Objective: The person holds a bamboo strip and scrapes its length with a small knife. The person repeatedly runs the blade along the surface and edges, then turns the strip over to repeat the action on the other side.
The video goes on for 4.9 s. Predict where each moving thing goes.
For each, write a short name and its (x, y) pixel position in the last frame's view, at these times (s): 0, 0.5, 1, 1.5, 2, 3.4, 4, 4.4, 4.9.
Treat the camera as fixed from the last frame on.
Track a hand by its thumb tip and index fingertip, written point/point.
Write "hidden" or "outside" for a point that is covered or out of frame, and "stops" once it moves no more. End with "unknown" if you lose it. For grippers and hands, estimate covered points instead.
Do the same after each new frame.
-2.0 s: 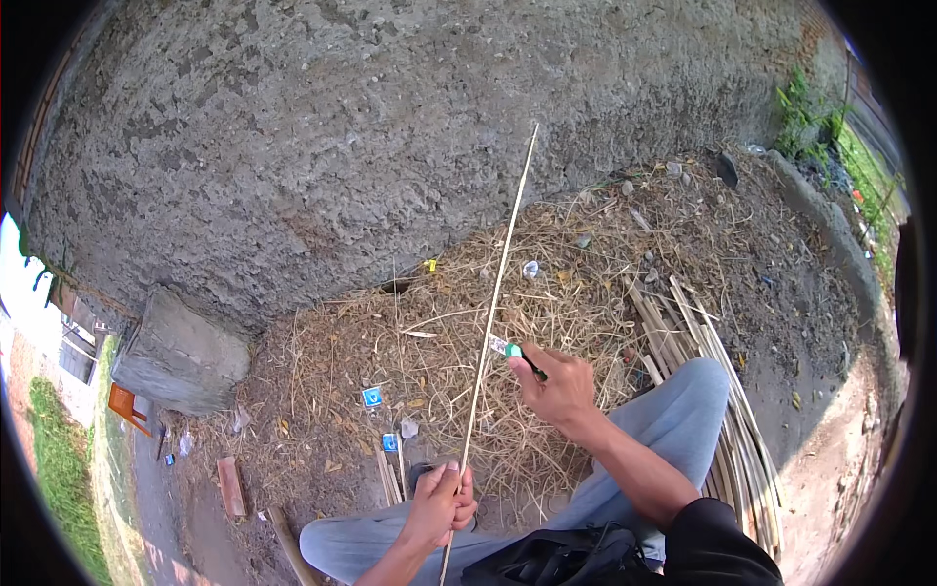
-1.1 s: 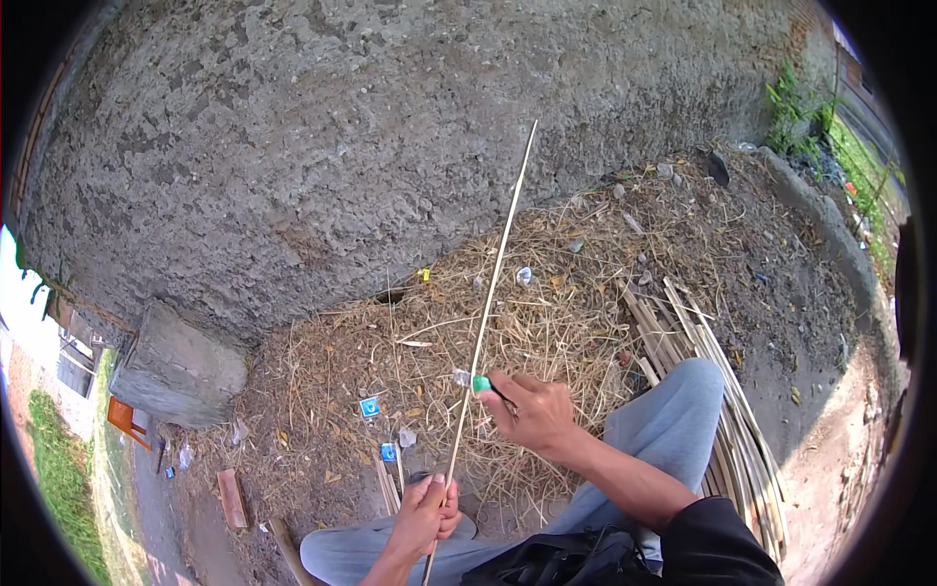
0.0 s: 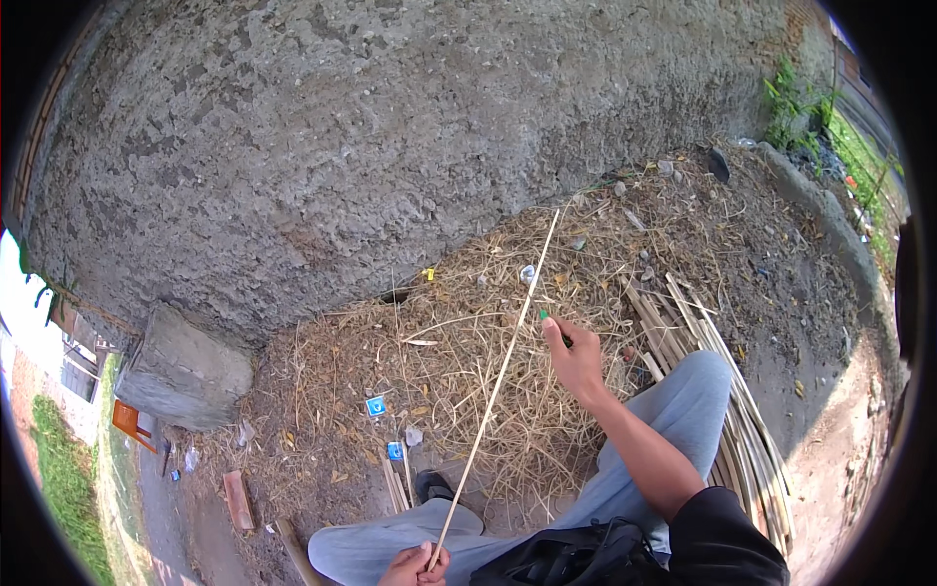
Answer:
long thin bamboo strip: (493, 393) (471, 376) (460, 364) (469, 366) (483, 391) (456, 431) (477, 385) (491, 384) (480, 375)
green utility knife: (555, 325) (478, 461) (479, 459) (480, 438) (504, 372) (562, 339) (615, 318) (630, 330) (615, 326)
left hand: (427, 542)/(439, 559) (451, 483)/(459, 505) (448, 482)/(457, 508) (447, 487)/(455, 515) (444, 532)/(450, 560) (355, 540)/(347, 545) (387, 444)/(369, 445) (396, 441)/(377, 439) (384, 433)/(367, 428)
right hand: (549, 324)/(549, 319) (476, 470)/(477, 451) (477, 471)/(479, 451) (478, 447)/(480, 429) (498, 377)/(505, 364) (550, 318)/(543, 331) (616, 291)/(606, 306) (631, 302)/(622, 318) (608, 301)/(601, 312)

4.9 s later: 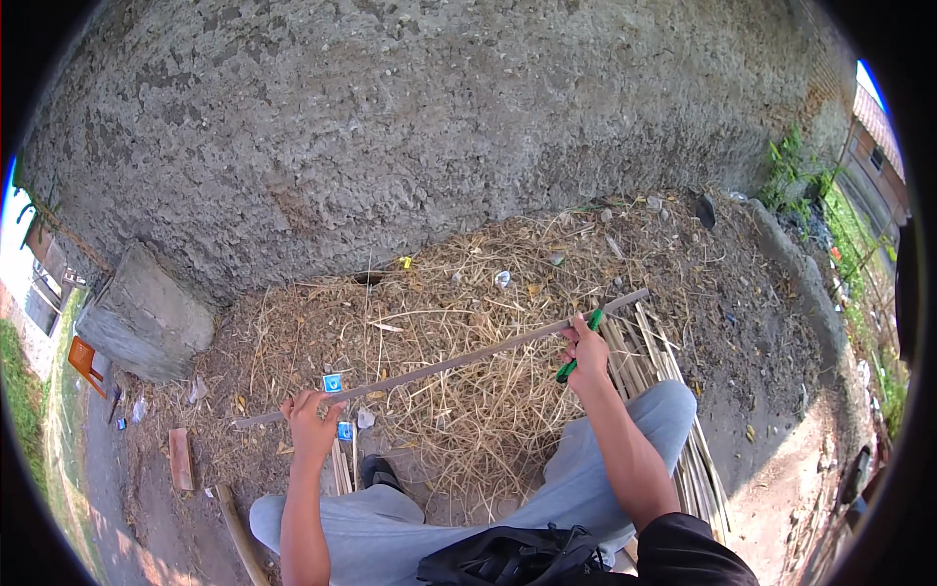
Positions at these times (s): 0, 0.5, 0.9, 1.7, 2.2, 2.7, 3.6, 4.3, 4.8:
long thin bamboo strip: (447, 365) (444, 369) (442, 371) (434, 379) (438, 388) (444, 366) (437, 373) (429, 367) (441, 363)
green utility knife: (583, 340) (589, 339) (589, 339) (588, 338) (589, 335) (594, 308) (453, 425) (447, 438) (461, 421)
left hand: (342, 408)/(327, 400) (347, 408)/(331, 400) (348, 410)/(330, 403) (353, 415)/(332, 411) (350, 422)/(335, 417) (351, 458)/(342, 464) (417, 443)/(434, 448) (418, 440)/(431, 448) (427, 452)/(443, 440)
right hand: (580, 315)/(572, 324) (583, 316)/(572, 321) (585, 317)/(573, 323) (582, 314)/(575, 319) (579, 316)/(575, 314) (586, 312)/(584, 302) (450, 431)/(444, 414) (448, 445)/(446, 434) (463, 426)/(464, 426)

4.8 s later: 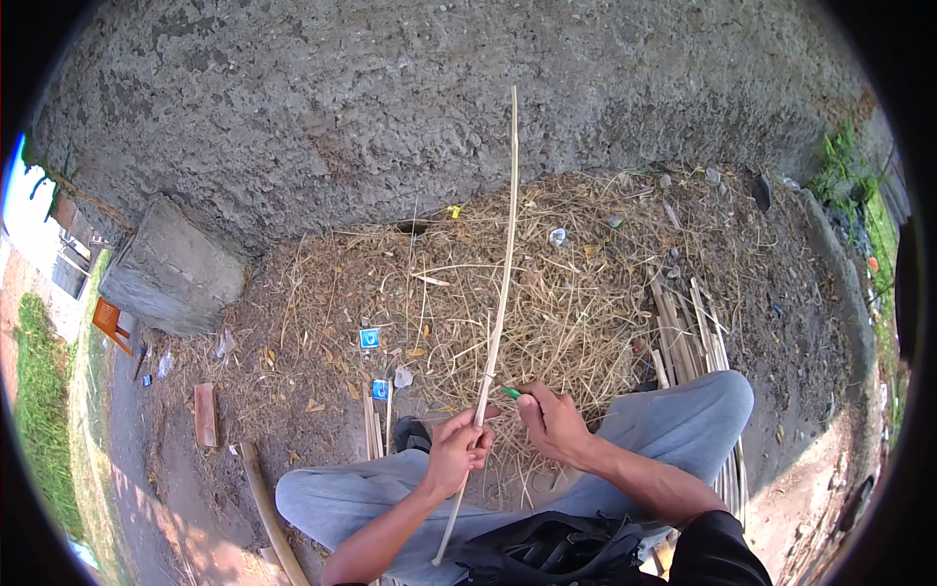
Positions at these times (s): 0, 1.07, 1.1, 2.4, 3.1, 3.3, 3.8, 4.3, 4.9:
long thin bamboo strip: (499, 328) (498, 307) (498, 308) (495, 334) (501, 335) (504, 328) (506, 323) (508, 323) (541, 343)
green utility knife: (517, 396) (544, 383) (544, 383) (524, 398) (519, 409) (510, 411) (508, 411) (507, 410) (585, 340)
left hand: (477, 429)/(495, 416) (471, 431)/(486, 414) (471, 430)/(486, 414) (455, 418)/(470, 428) (471, 420)/(486, 435) (472, 417)/(484, 432) (473, 419)/(483, 434) (471, 422)/(482, 440) (488, 448)/(495, 468)
right hand: (520, 402)/(519, 401) (527, 391)/(541, 390) (527, 392)/(540, 389) (518, 405)/(523, 385) (520, 418)/(522, 407) (513, 423)/(513, 411) (510, 421)/(512, 413) (512, 421)/(511, 409) (577, 342)/(582, 341)

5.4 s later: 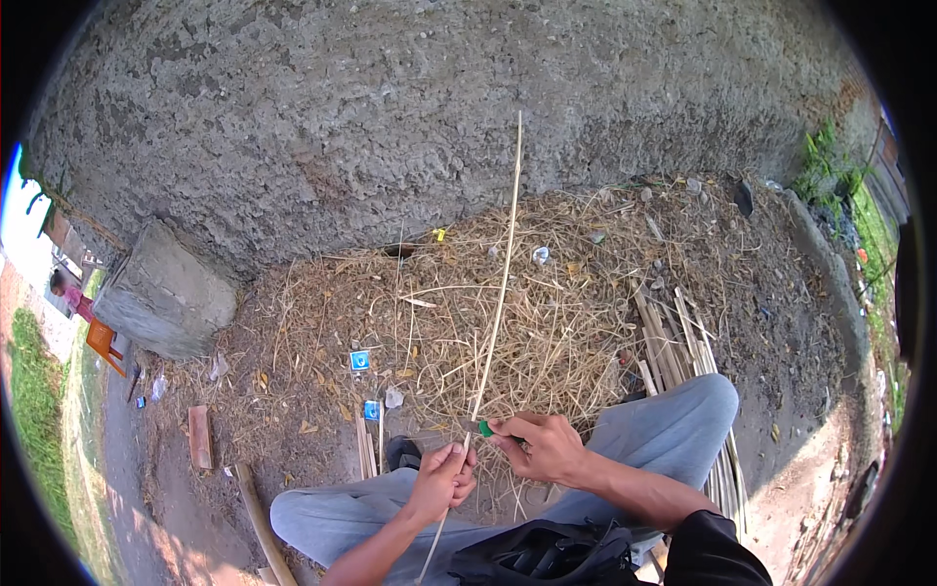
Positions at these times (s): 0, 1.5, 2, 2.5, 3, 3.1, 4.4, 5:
long thin bamboo strip: (492, 349) (486, 357) (523, 373) (503, 363) (507, 369) (509, 375) (443, 395) (402, 363)
green utility knife: (496, 432) (496, 420) (547, 369) (523, 364) (535, 351) (542, 346) (586, 337) (548, 386)
left hand: (461, 447)/(470, 463) (463, 442)/(475, 460) (484, 467)/(491, 487) (456, 464)/(464, 486) (455, 485)/(454, 502) (443, 487)/(452, 507) (347, 563)/(352, 573) (331, 531)/(335, 545)
right hand: (497, 440)/(503, 435) (500, 430)/(496, 416) (545, 370)/(552, 368) (525, 370)/(528, 363) (533, 355)/(538, 349) (537, 353)/(542, 345) (580, 336)/(580, 339) (557, 388)/(544, 376)

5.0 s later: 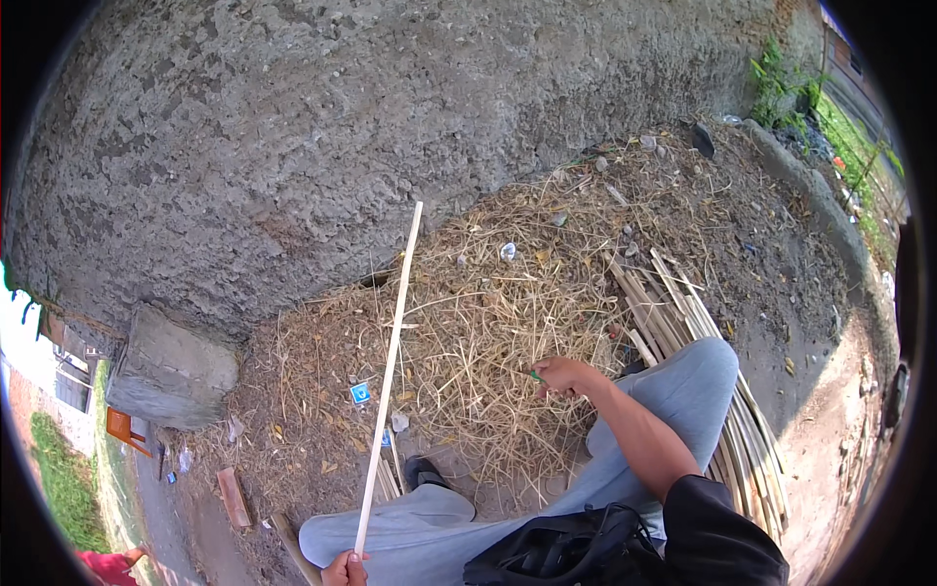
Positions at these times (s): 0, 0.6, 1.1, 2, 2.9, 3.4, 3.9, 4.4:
long thin bamboo strip: (387, 388) (362, 401) (345, 393) (455, 260) (468, 373) (496, 374) (486, 362) (474, 372)
green utility knife: (539, 378) (547, 375) (538, 349) (504, 374) (578, 324) (608, 324) stops
left hand: (355, 556)/(362, 568) (352, 550)/(362, 562) (355, 548)/(362, 556) (435, 436)/(417, 445) (402, 436)/(385, 436) (395, 453)/(381, 449) (393, 439)/(382, 437) (386, 435)/(375, 430)
right hand: (547, 379)/(533, 369) (532, 359)/(527, 360) (535, 357)/(532, 351) (493, 381)/(496, 363) (550, 318)/(553, 308) (614, 284)/(598, 293) (588, 291)/(588, 291) (595, 294)/(592, 290)

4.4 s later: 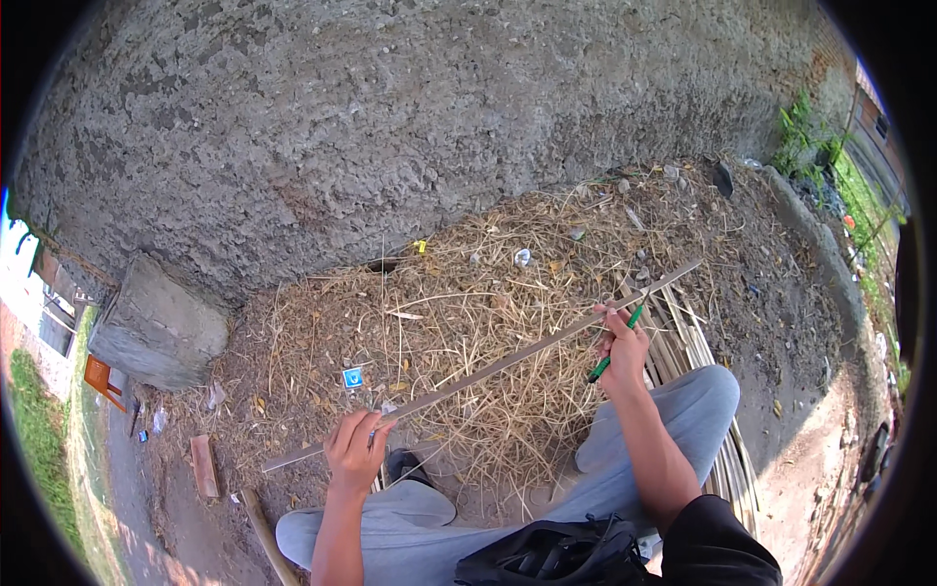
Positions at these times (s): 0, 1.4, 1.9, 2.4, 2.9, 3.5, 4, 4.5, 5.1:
long thin bamboo strip: (488, 371) (482, 377) (500, 374) (516, 369) (500, 360) (482, 347) (466, 352) (474, 362) (499, 406)
green utility knife: (621, 337) (616, 338) (621, 338) (622, 320) (585, 324) (484, 428) (476, 430) (491, 392) (539, 338)
left hand: (387, 424)/(377, 418) (371, 426)/(369, 426) (404, 432)/(393, 423) (403, 452)/(400, 456) (438, 463)/(446, 464) (452, 446)/(461, 445) (452, 453)/(457, 454) (460, 465)/(462, 467) (437, 558)/(437, 551)
right hand: (613, 310)/(610, 305) (608, 312)/(607, 302) (614, 303)/(612, 307) (596, 303)/(612, 286) (580, 329)/(595, 304) (488, 439)/(484, 415) (480, 440)/(476, 420) (490, 403)/(491, 386) (540, 343)/(539, 340)

